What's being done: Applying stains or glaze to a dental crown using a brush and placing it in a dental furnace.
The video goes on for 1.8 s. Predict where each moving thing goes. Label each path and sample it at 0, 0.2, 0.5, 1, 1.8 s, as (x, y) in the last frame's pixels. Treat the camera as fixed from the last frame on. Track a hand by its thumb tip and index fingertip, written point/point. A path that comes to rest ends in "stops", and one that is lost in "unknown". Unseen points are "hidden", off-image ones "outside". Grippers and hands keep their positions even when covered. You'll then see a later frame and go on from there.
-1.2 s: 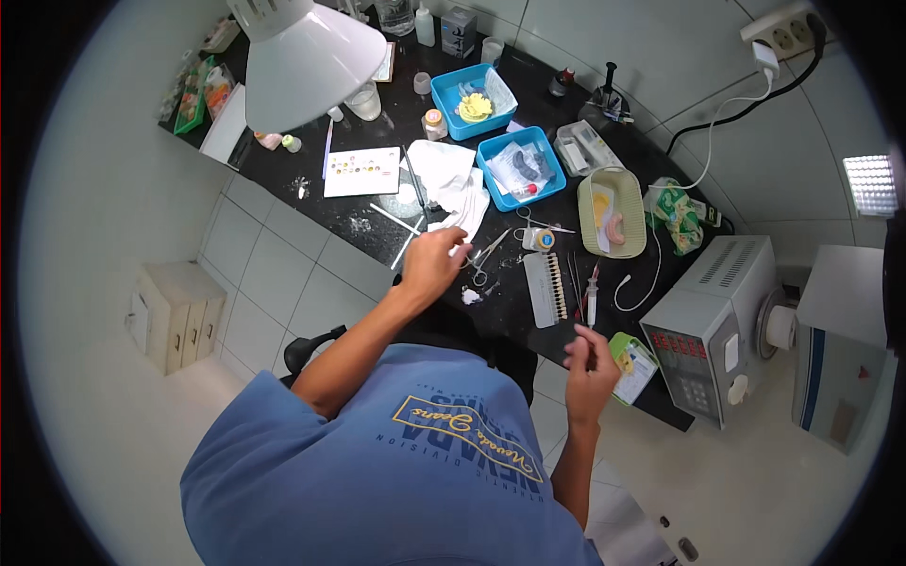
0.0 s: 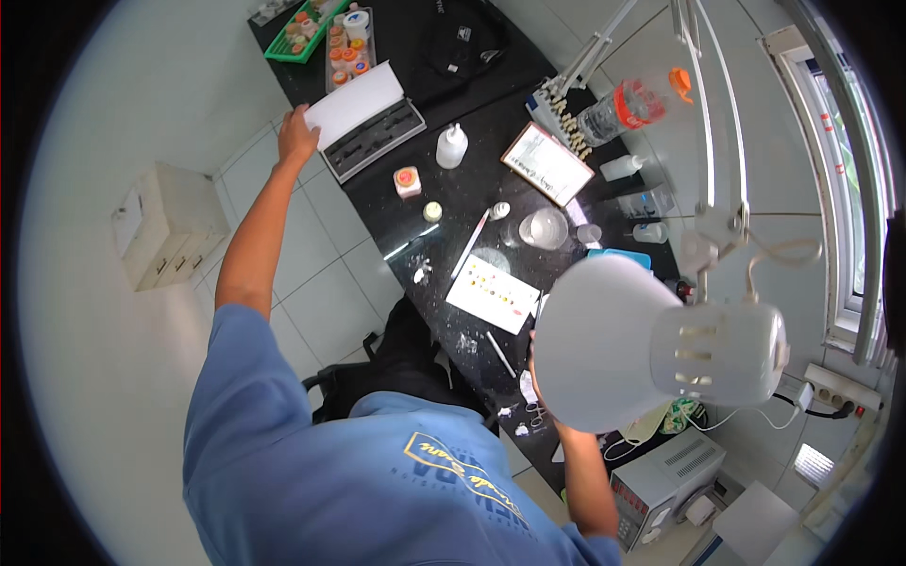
rectangular stain palette lid: (548, 164) (548, 164) (551, 169) (567, 164) (504, 306)
left hand: (315, 127)/(306, 105) (314, 134)/(312, 116) (336, 179)/(333, 154) (329, 199)/(322, 177) (471, 334)/(508, 304)
right hand: (541, 351)/(537, 342) (562, 256)/(553, 246) (590, 191)/(608, 178) (602, 183)/(603, 179) (539, 322)/(552, 309)

